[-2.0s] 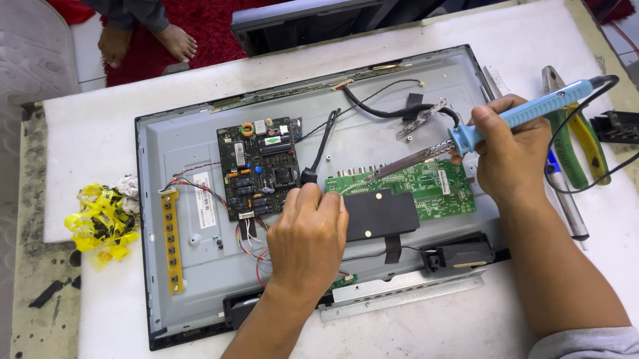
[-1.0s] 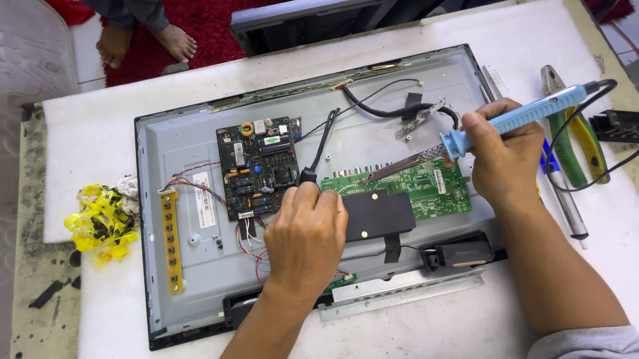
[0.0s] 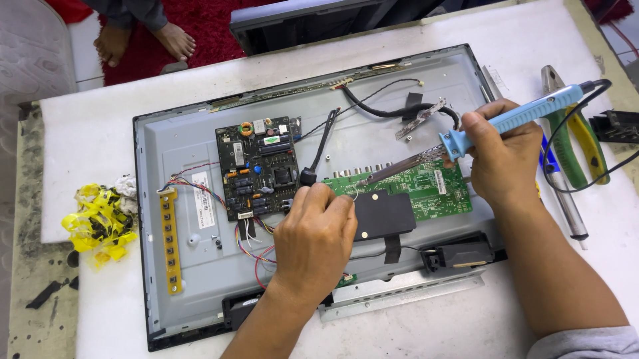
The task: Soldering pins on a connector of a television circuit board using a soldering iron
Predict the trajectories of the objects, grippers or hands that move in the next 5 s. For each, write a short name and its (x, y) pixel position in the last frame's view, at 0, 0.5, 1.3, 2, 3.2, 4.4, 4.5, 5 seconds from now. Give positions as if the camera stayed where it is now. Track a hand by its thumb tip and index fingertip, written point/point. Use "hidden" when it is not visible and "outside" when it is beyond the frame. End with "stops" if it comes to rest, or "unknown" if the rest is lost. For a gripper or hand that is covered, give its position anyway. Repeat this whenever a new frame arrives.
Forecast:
right hand: (466, 115)/(474, 125) (467, 114)/(474, 125) (464, 115)/(470, 128) (472, 110)/(478, 121) (479, 109)/(485, 120) (476, 111)/(481, 125) (473, 115)/(478, 129) (467, 116)/(473, 129)

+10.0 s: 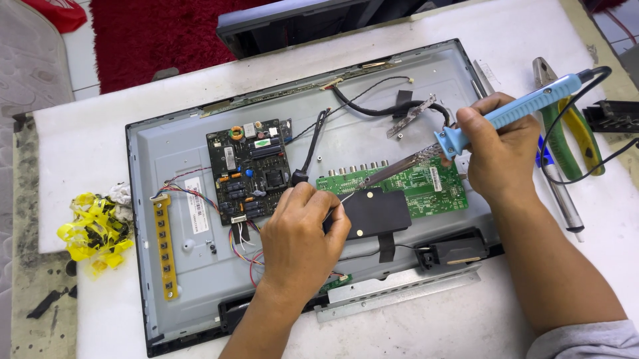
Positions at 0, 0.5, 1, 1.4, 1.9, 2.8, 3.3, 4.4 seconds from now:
light blue soldering iron: (453, 141) (448, 143) (447, 144) (451, 141) (448, 143) (440, 147) (439, 147) (445, 144)
thin silver solder wire: (347, 197) (347, 198) (344, 199) (342, 197) (341, 199) (337, 198) (334, 197) (341, 199)
left hand: (334, 206)/(335, 210) (332, 205)/(333, 210) (333, 207)/(332, 211) (329, 209)/(327, 214) (330, 211)/(328, 215) (324, 211)/(322, 215) (318, 211)/(317, 214) (329, 210)/(326, 214)
right hand: (459, 111)/(466, 125) (456, 113)/(462, 124) (454, 113)/(459, 126) (457, 111)/(464, 126) (456, 112)/(461, 125) (446, 117)/(452, 126) (444, 118)/(450, 128) (450, 114)/(454, 128)

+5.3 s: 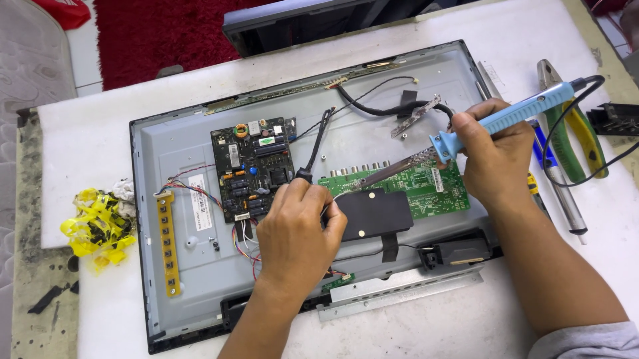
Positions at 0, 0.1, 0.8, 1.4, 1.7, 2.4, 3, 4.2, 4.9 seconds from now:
light blue soldering iron: (448, 145) (456, 141) (452, 143) (459, 141) (462, 138) (458, 140) stops
thin silver solder wire: (340, 195) (338, 193) (345, 195) (342, 192) (346, 192) (352, 194) (349, 192) (351, 192) (355, 192)
left hand: (328, 205)/(325, 208) (325, 203)/(323, 204) (333, 202)/(329, 206) (330, 198)/(328, 204) (332, 198)/(330, 207) (337, 198)/(337, 205) (332, 197)/(329, 204) (337, 197)/(334, 204) (343, 199)/(338, 207)
right hand: (456, 115)/(461, 130) (462, 112)/(468, 124) (460, 113)/(465, 124) (465, 111)/(470, 125) (470, 107)/(474, 120) (466, 109)/(471, 123) stops

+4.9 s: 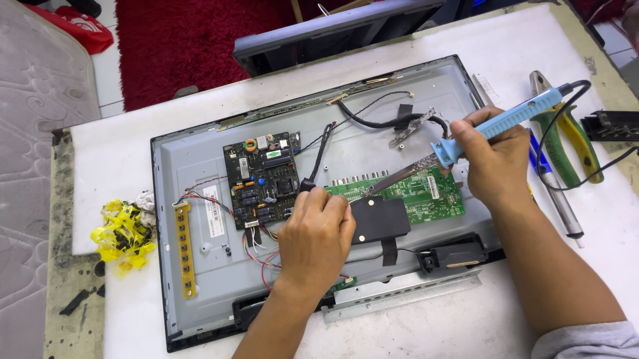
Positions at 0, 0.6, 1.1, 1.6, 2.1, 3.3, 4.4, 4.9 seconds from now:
light blue soldering iron: (449, 151) (460, 146) (453, 143) (444, 147) (443, 150) (440, 151) (434, 155) (431, 153)
thin silver solder wire: (355, 200) (348, 194) (342, 194) (343, 196) (345, 202) (332, 199) (334, 202) (326, 198)
left hand: (344, 206)/(339, 215) (335, 201)/(332, 206) (330, 208)/(330, 207) (332, 207)/(332, 207) (335, 212)/(335, 212) (317, 210)/(318, 208) (321, 214)/(321, 212) (316, 209)/(315, 209)
right hand: (453, 123)/(459, 136) (465, 119)/(469, 132) (458, 116)/(458, 128) (440, 121)/(442, 131) (442, 123)/(445, 134) (443, 124)/(446, 135) (438, 128)/(441, 138) (430, 129)/(433, 138)

